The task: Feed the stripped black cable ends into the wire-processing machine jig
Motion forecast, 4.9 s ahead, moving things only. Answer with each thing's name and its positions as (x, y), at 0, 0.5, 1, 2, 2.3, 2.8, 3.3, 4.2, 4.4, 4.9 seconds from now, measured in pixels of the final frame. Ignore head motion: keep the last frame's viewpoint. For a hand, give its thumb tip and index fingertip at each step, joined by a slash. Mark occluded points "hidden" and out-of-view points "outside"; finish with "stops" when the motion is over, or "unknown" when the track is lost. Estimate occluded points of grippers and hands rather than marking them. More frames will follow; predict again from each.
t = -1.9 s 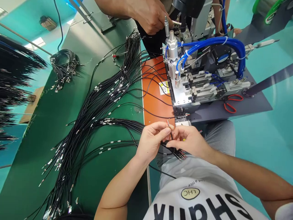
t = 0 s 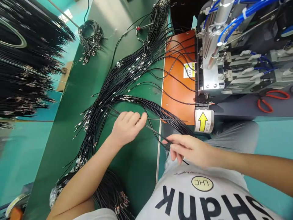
black cable with stripped end: (149, 127) (151, 125) (156, 116) (174, 114) (174, 115) (174, 114) (176, 112) (173, 113) stops
black cable with stripped end: (133, 119) (139, 112) (148, 108) (169, 106) stops
black cable with stripped end: (117, 114) (128, 112) (140, 114) stops
left hand: (143, 122)/(150, 118) (152, 120)/(155, 116) (181, 123)/(183, 118) (202, 122)/(206, 120) (203, 123)/(204, 122) (204, 123)/(203, 121) (207, 117)/(205, 118) (206, 121)/(202, 120) stops
right hand: (172, 145)/(164, 143) (195, 133)/(195, 124) (211, 115)/(210, 108) (215, 121)/(212, 116) (210, 122)/(210, 119) (207, 123)/(207, 121) (206, 122)/(205, 125) (203, 122)/(204, 124) (203, 123)/(203, 124) (206, 122)/(207, 121)

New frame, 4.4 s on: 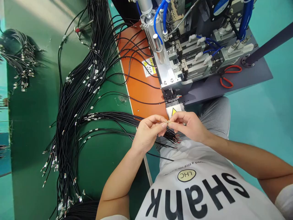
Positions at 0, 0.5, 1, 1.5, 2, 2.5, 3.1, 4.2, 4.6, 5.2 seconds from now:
black cable with stripped end: (133, 127) (133, 127) (136, 128) (135, 128) (135, 127) (135, 128) (135, 127) (139, 128) stops
left hand: (168, 125)/(167, 123) (169, 123)/(168, 123) (172, 130)/(170, 130) (169, 126)/(167, 127) (167, 125)/(166, 125) (167, 126)/(166, 126) (165, 124)/(164, 123) (168, 129)/(168, 128) (167, 128)/(168, 127) (168, 130)/(169, 130)

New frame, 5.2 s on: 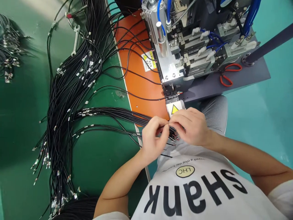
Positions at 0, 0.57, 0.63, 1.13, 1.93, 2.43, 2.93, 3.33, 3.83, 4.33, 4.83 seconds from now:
black cable with stripped end: (138, 125) (131, 119) (130, 119) (139, 122) (143, 116) stops
black cable with stripped end: (111, 127) (111, 127) (111, 127) (111, 127) (104, 127) (100, 128) (109, 124) (114, 123) (114, 123) stops
left hand: (170, 127)/(171, 127) (156, 116)/(156, 114) (157, 116)/(156, 113) (156, 159)/(157, 152) (150, 150)/(151, 147) (118, 138)/(120, 134) (158, 126)/(161, 117) (163, 121)/(166, 116) (165, 120)/(166, 116) (165, 123)/(165, 121) (164, 124)/(163, 121)
right hand: (173, 123)/(173, 126) (174, 107)/(175, 109) (175, 107)/(175, 106) (184, 113)/(180, 112) (178, 143)/(171, 144) (175, 134)/(164, 129) (168, 126)/(164, 120) (174, 116)/(173, 114) (175, 116)/(175, 112) (174, 120)/(174, 118) (169, 126)/(171, 121)

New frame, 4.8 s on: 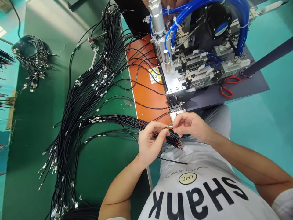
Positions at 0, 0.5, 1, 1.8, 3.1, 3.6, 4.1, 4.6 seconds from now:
black cable with stripped end: (121, 130) (123, 130) (124, 131) (125, 132) stops
right hand: (172, 133)/(174, 129) (170, 133)/(172, 133) (169, 131)/(171, 134) (172, 131)/(173, 135) (173, 130)/(173, 130) (173, 130)/(173, 131) (172, 130)/(173, 131) (172, 129)/(171, 127)

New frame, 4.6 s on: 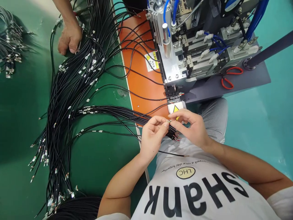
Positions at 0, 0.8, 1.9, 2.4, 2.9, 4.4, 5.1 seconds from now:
black cable with stripped end: (144, 116) (144, 116) (154, 121) (148, 112) (127, 99) (137, 115) (148, 111)
left hand: (169, 123)/(167, 124) (164, 133)/(167, 126) (160, 117)/(162, 115) (156, 113)/(159, 113) (148, 99)/(150, 100) (165, 111)/(168, 111) (176, 107)/(180, 105)
right hand: (170, 121)/(169, 119) (186, 138)/(183, 132) (216, 116)/(211, 114) (209, 113)/(204, 113) (210, 113)/(206, 113) (184, 107)/(181, 106) (191, 105)/(190, 106)

